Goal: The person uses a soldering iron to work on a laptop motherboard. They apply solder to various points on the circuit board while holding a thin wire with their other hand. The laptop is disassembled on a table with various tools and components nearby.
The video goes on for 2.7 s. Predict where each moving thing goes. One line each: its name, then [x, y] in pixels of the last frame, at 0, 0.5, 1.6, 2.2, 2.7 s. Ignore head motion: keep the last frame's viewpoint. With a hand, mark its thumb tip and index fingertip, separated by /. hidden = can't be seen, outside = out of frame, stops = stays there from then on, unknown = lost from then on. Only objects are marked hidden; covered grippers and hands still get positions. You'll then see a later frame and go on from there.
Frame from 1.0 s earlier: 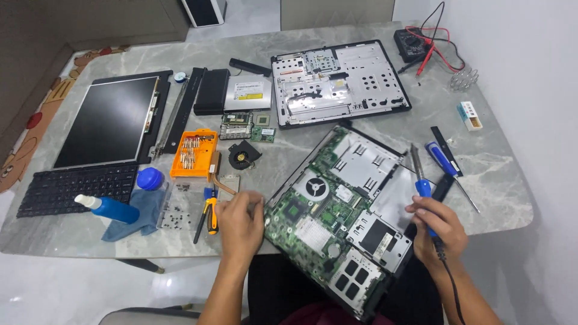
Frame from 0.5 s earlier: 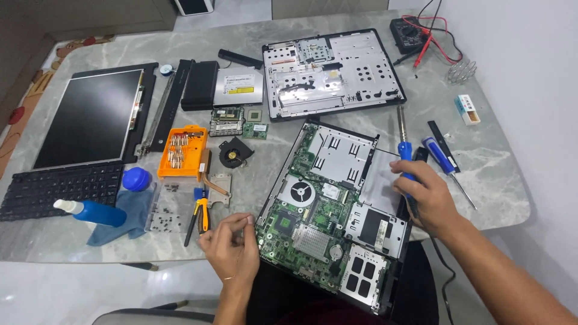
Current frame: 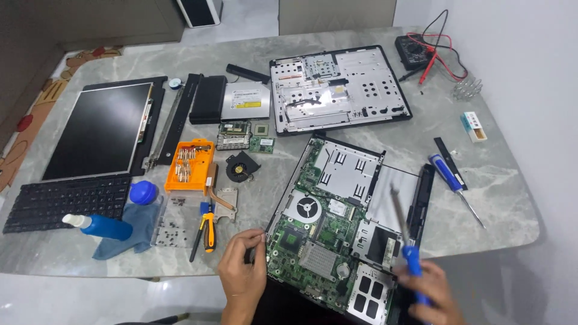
blue soldering iron: [411, 255] [395, 274] [418, 228] [423, 204] [418, 225]
laptop chassis with green motherboard: [348, 227] [348, 226] [353, 190] [348, 170] [343, 178]
laptop cover with silver lining: [338, 89] [338, 89] [342, 83] [339, 74] [332, 101]
thin solder wire: [234, 296] [231, 294] [265, 286] [260, 247] [249, 249]
left hand: [262, 239]/[261, 244] [260, 239]/[260, 247] [284, 228]/[286, 233] [285, 208]/[287, 210] [286, 211]/[282, 209]
right hand: [411, 308]/[401, 279] [404, 313]/[385, 299] [414, 270]/[431, 267] [407, 247]/[424, 244] [447, 253]/[471, 242]

